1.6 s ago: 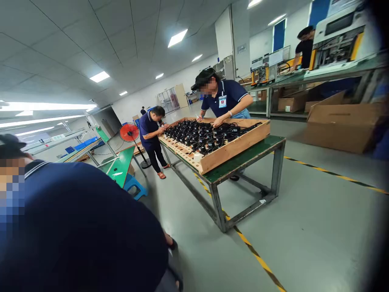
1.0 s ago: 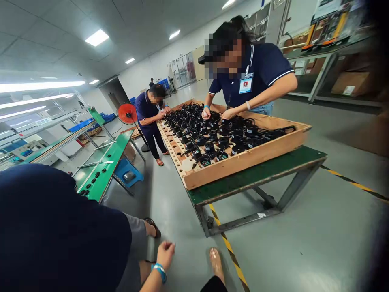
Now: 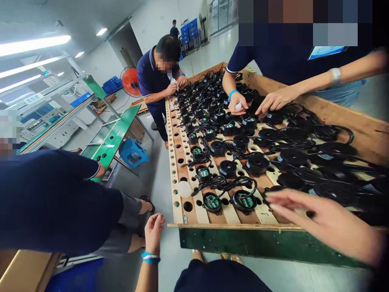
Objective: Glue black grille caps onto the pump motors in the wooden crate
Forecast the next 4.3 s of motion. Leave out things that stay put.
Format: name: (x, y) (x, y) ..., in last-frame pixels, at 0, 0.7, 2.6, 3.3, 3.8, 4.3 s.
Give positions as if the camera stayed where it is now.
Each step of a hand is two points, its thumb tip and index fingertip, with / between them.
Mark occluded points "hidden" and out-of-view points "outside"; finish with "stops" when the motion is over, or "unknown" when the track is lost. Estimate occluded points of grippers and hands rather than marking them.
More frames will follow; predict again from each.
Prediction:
black round grille cap: hidden hidden (274, 243) outside outside (191, 244)
left hand: (161, 215)/(161, 215) (155, 213)/(155, 210) (288, 262)/(277, 250) outside outside (205, 262)/(186, 231)
right hand: (264, 202)/(258, 197) (233, 190)/(229, 190) (287, 260)/(272, 234) unknown

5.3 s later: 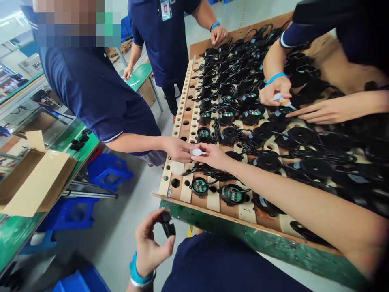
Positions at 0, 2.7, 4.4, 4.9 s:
black round grille cap: (168, 225) (146, 174) (160, 145) (181, 132)
small white glue bottle: (196, 152) (246, 187) (188, 170) (190, 170)
left hand: (173, 235)/(164, 211) (145, 178)/(149, 167) (157, 151)/(165, 143) (176, 136)/(188, 134)
right hand: (191, 159)/(190, 152) (227, 189)/(233, 188) (178, 165)/(185, 165) unknown

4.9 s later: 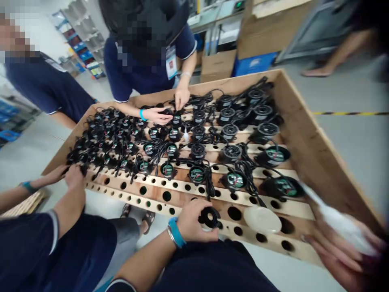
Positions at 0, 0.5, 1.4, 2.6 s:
black round grille cap: (209, 219) (217, 221) (215, 217) (215, 216)
small white glue bottle: (325, 215) (313, 210) (279, 201) (278, 201)
left hand: (219, 233)/(216, 208) (221, 236)/(225, 214) (221, 231)/(222, 209) (220, 230)/(222, 208)

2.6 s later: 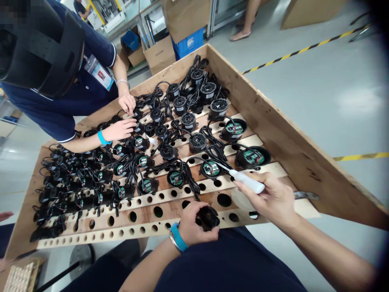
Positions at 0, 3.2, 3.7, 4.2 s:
black round grille cap: (207, 218) (234, 226) (225, 221) (223, 217)
small white glue bottle: (249, 182) hidden (238, 136) (217, 131)
left hand: (216, 231)/(210, 206) (253, 240)/(233, 213) (238, 229)/(219, 205) (111, 192)/(115, 190)

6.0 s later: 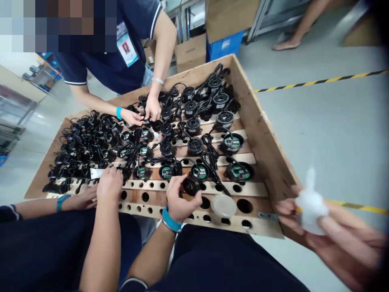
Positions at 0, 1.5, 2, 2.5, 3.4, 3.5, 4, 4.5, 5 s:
black round grille cap: (190, 187) (254, 256) (229, 215) (210, 181) (208, 178) (208, 178) (207, 177) (209, 180) (215, 179)
left hand: (193, 187)/(185, 175) (277, 277)/(244, 233) (246, 216)/(218, 205) (220, 184)/(198, 176) (215, 175)/(196, 174) (215, 176)/(196, 174) (217, 175)/(198, 174) (219, 179)/(198, 176) (226, 182)/(204, 178)

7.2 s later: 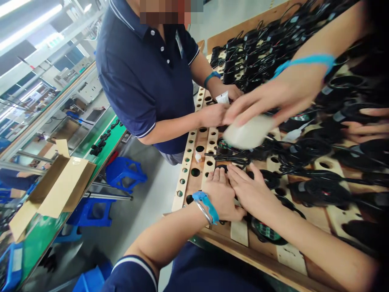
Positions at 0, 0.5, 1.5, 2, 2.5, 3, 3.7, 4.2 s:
black round grille cap: (224, 173) (227, 171) (232, 177) (222, 173) (224, 172) (225, 170) stops
left hand: (241, 206)/(228, 171) (238, 200)/(230, 167) (229, 203)/(228, 172) (219, 201)/(221, 173) (232, 197)/(228, 172) (229, 200)/(228, 172) (243, 209)/(236, 172) (243, 214)/(235, 172)
right hand: (234, 184)/(224, 177) (225, 180)/(220, 169) (247, 179)/(233, 167) (243, 184)/(232, 172) (235, 184)/(227, 174) (266, 183)/(254, 178) (264, 189)/(249, 183) (250, 167)/(241, 167)

